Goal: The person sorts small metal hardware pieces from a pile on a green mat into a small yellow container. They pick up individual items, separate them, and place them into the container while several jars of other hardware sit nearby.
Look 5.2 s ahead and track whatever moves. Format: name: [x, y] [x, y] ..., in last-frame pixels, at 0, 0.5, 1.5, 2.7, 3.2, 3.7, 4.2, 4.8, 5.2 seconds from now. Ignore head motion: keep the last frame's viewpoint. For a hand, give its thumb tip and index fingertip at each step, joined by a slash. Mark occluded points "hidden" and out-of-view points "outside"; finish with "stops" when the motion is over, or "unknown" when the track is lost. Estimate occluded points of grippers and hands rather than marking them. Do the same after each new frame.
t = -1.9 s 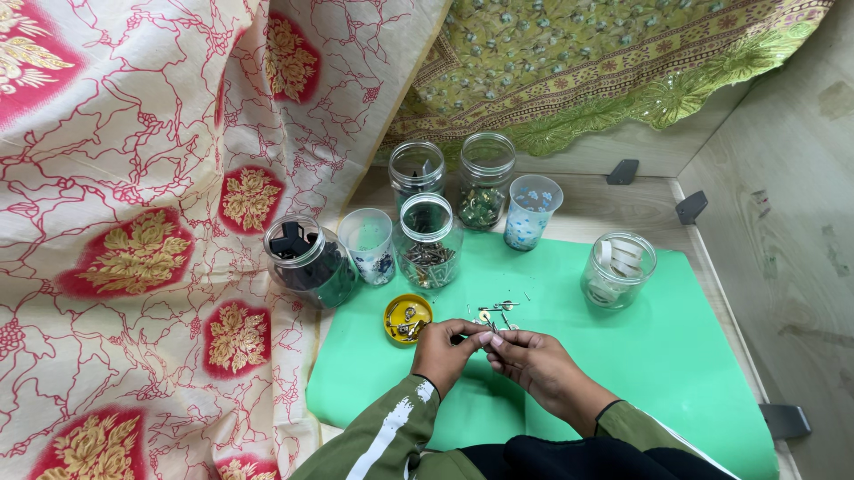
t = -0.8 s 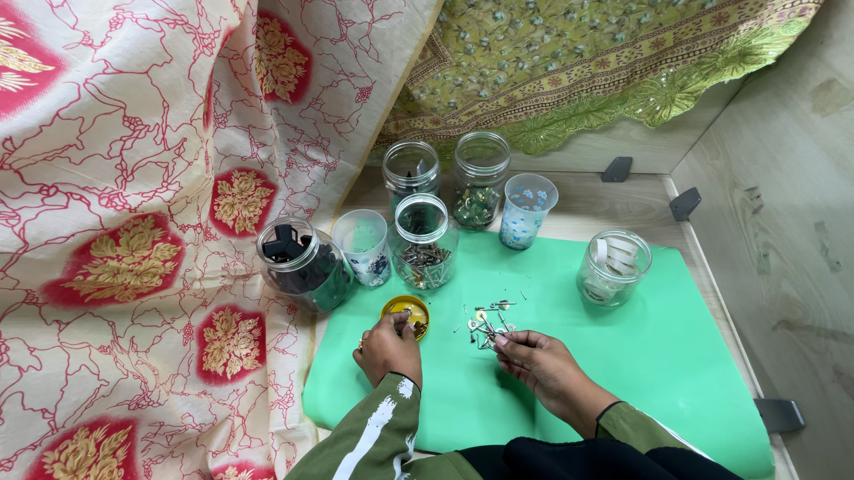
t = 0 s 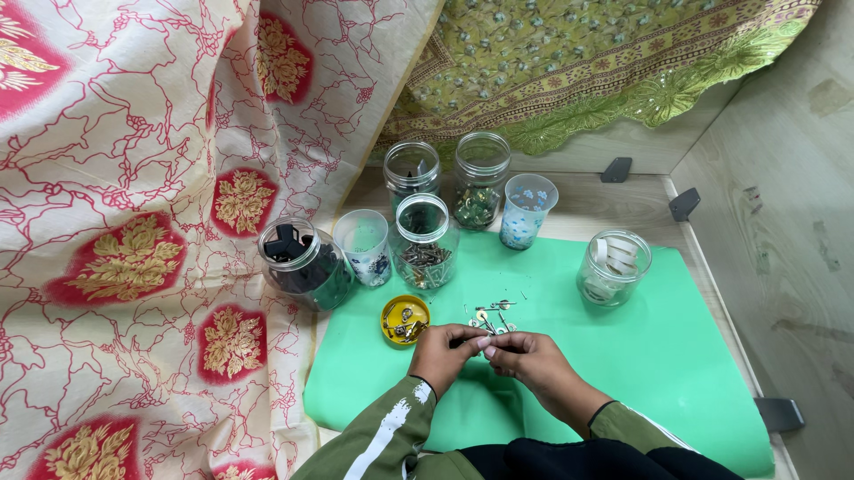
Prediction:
pile of screws, nails and washers: [487, 320] [485, 330] [481, 332] stops
few dark metal screws: [486, 340] [416, 319] hidden hidden hidden hidden hidden hidden hidden
left hand: [485, 343]/[486, 336] [423, 319]/[421, 312] [407, 320]/[403, 313] [415, 322]/[411, 308] [438, 320]/[440, 306] [488, 334]/[483, 320] [473, 325]/[471, 331] [390, 316]/[388, 320] [403, 332]/[400, 322]
right hand: [490, 351]/[484, 348] [494, 347]/[496, 307] [494, 349]/[487, 320] [510, 350]/[503, 333] [506, 342]/[494, 323] [493, 329]/[494, 323] [484, 334]/[485, 333] [498, 350]/[527, 317] [498, 356]/[512, 333]

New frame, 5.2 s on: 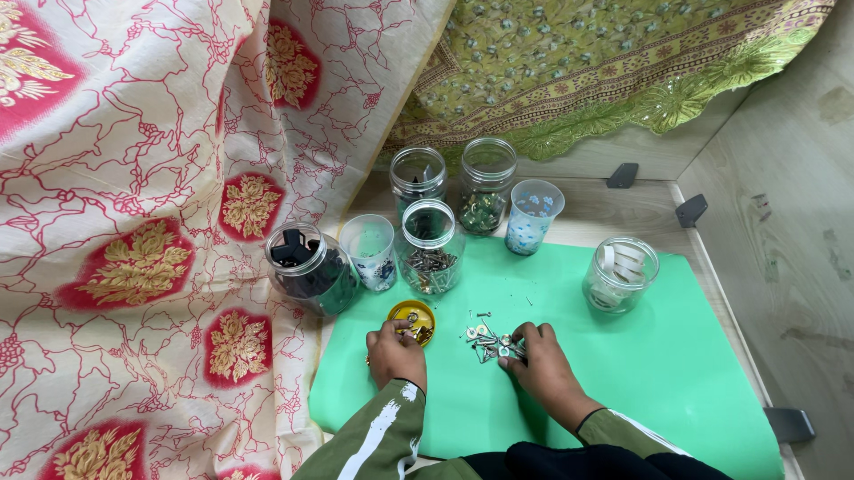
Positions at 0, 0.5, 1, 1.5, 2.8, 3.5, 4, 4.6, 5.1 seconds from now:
left hand: [407, 337]/[404, 327] [416, 335]/[417, 324] [424, 333]/[425, 322] [464, 339]/[467, 327] [402, 330]/[394, 328] [497, 345]/[493, 334] [493, 344]/[494, 346] [462, 325]/[458, 328] [408, 342]/[406, 332]
right hand: [503, 361]/[517, 339] [507, 358]/[516, 349] [522, 350]/[521, 345] [524, 339]/[511, 332] [511, 338]/[509, 345] [508, 322]/[495, 335] [503, 323]/[488, 334] [506, 326]/[495, 330] [520, 337]/[510, 328]

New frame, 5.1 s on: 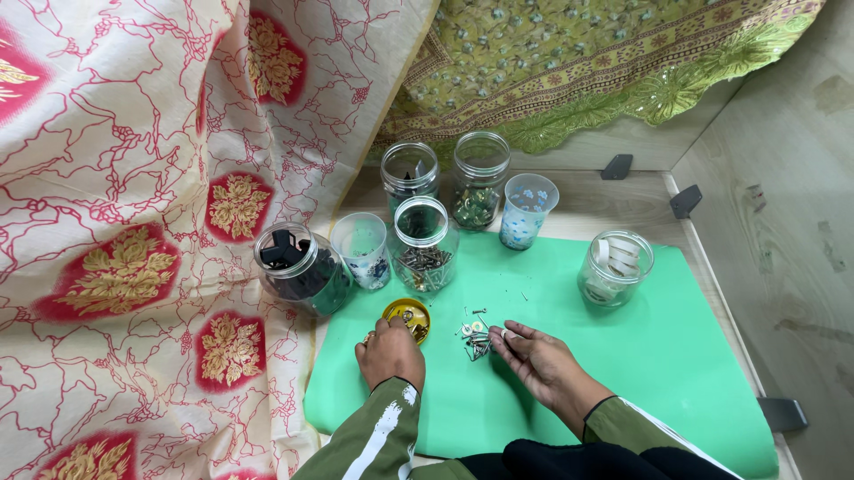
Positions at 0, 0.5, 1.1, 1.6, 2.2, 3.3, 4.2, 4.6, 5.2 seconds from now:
pile of screws, nails and washers: [475, 339] [475, 339] [475, 339] [475, 339] [475, 339] [475, 339] [475, 334] [475, 331] [462, 317]
small bunch of metal screws: [508, 341] [491, 336] [501, 337] [500, 336] [487, 337] hidden hidden hidden hidden
left hand: [400, 340]/[398, 330] [488, 351]/[483, 332] [439, 325]/[435, 325] [396, 327]/[389, 319] [485, 327]/[482, 323] [398, 317]/[390, 301] [473, 335]/[471, 330] [400, 324]/[394, 312] [402, 329]/[397, 310]
right hand: [512, 333]/[503, 324] [494, 334]/[487, 327] [501, 344]/[489, 327] [508, 336]/[500, 329] [499, 331]/[493, 325] [506, 332]/[500, 334] [493, 334]/[489, 335] [469, 346]/[494, 291] [449, 329]/[456, 282]

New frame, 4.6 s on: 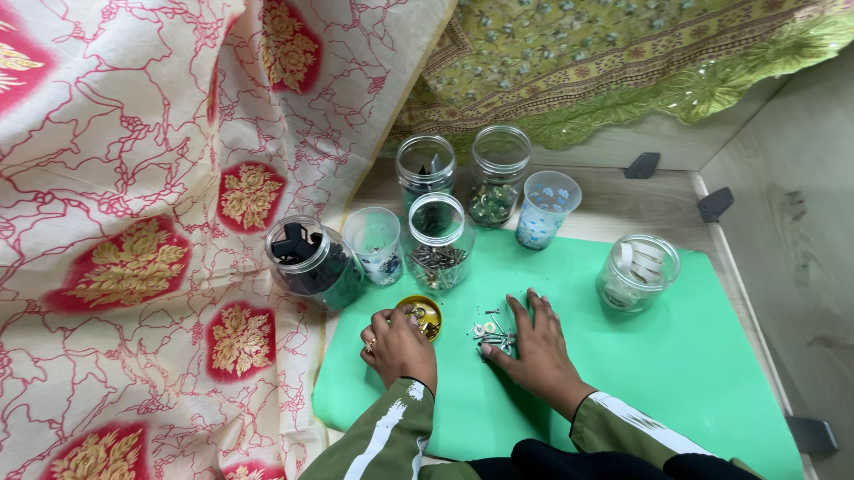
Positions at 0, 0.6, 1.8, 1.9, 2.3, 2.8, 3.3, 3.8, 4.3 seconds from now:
pile of screws, nails and washers: [494, 337] [480, 321] [493, 349] [493, 350] [502, 354] stops
handful of dark screws and nails: hidden hidden hidden hidden [529, 330] [543, 333] [505, 339] [521, 353] [520, 351]
left hand: [415, 325]/[410, 312] [417, 330]/[413, 310] [437, 342]/[436, 321] [437, 342]/[436, 321] [441, 342]/[444, 320] [453, 332]/[454, 310] [508, 348]/[501, 335] [438, 312]/[433, 316] [411, 320]/[403, 329]
right hand: [485, 349]/[512, 294] [465, 332]/[474, 283] [515, 362]/[494, 344] [513, 359]/[495, 343] [517, 327]/[516, 317] [537, 318]/[528, 312] [515, 330]/[509, 332] [523, 335]/[504, 329] [528, 331]/[513, 331]

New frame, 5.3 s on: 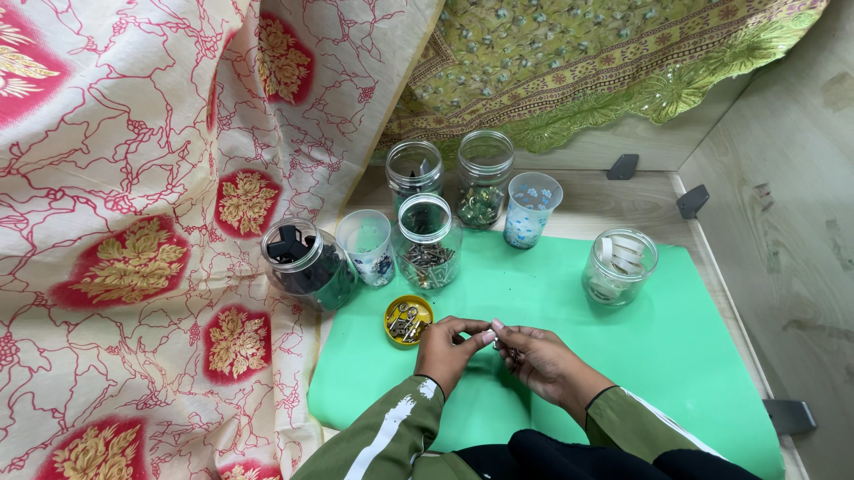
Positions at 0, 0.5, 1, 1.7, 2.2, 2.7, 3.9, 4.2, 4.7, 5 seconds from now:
left hand: [491, 336]/[486, 327] [473, 323]/[469, 321] [402, 312]/[397, 322] [454, 310]/[448, 314] [491, 337]/[492, 327] [491, 345]/[487, 337] [457, 327]/[455, 309] [477, 327]/[471, 316] [494, 343]/[491, 329] [496, 352]/[493, 336]
right hand: [498, 322]/[498, 338] [503, 322]/[491, 333] [515, 337]/[504, 322] [503, 330]/[492, 327] [500, 334]/[501, 333] [499, 330]/[500, 336] [509, 340]/[497, 324] [507, 341]/[499, 327] [503, 338]/[503, 329] [504, 333]/[500, 332]

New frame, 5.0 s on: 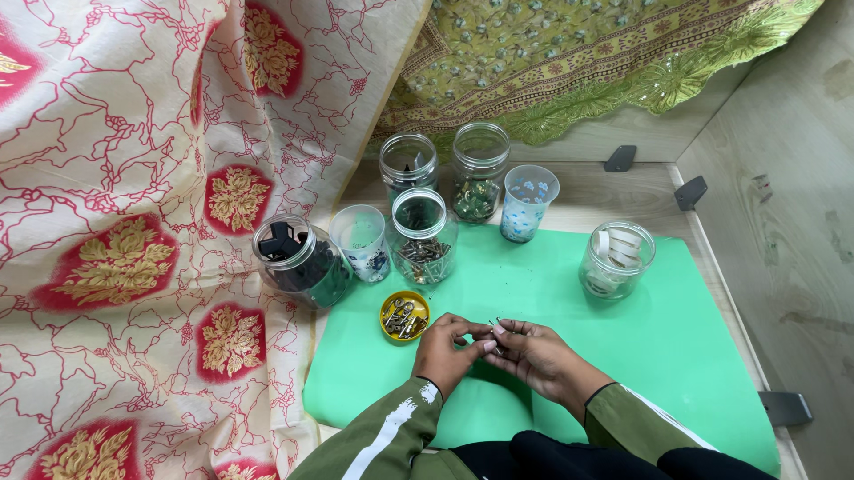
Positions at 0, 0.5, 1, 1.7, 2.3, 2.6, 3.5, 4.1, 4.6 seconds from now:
left hand: [491, 346]/[488, 330] [491, 336]/[485, 329] [494, 342]/[490, 334] [480, 331]/[474, 327] [468, 324]/[465, 324] [427, 309]/[421, 311] [400, 314]/[389, 320] [446, 313]/[438, 312] [476, 326]/[471, 328]
right hand: [499, 327]/[495, 326] [494, 329]/[487, 329] [500, 315]/[484, 336] [489, 334]/[481, 339] [498, 328]/[492, 328] [503, 332]/[494, 323] [507, 314]/[505, 326] [502, 322]/[492, 324] [499, 318]/[494, 334]

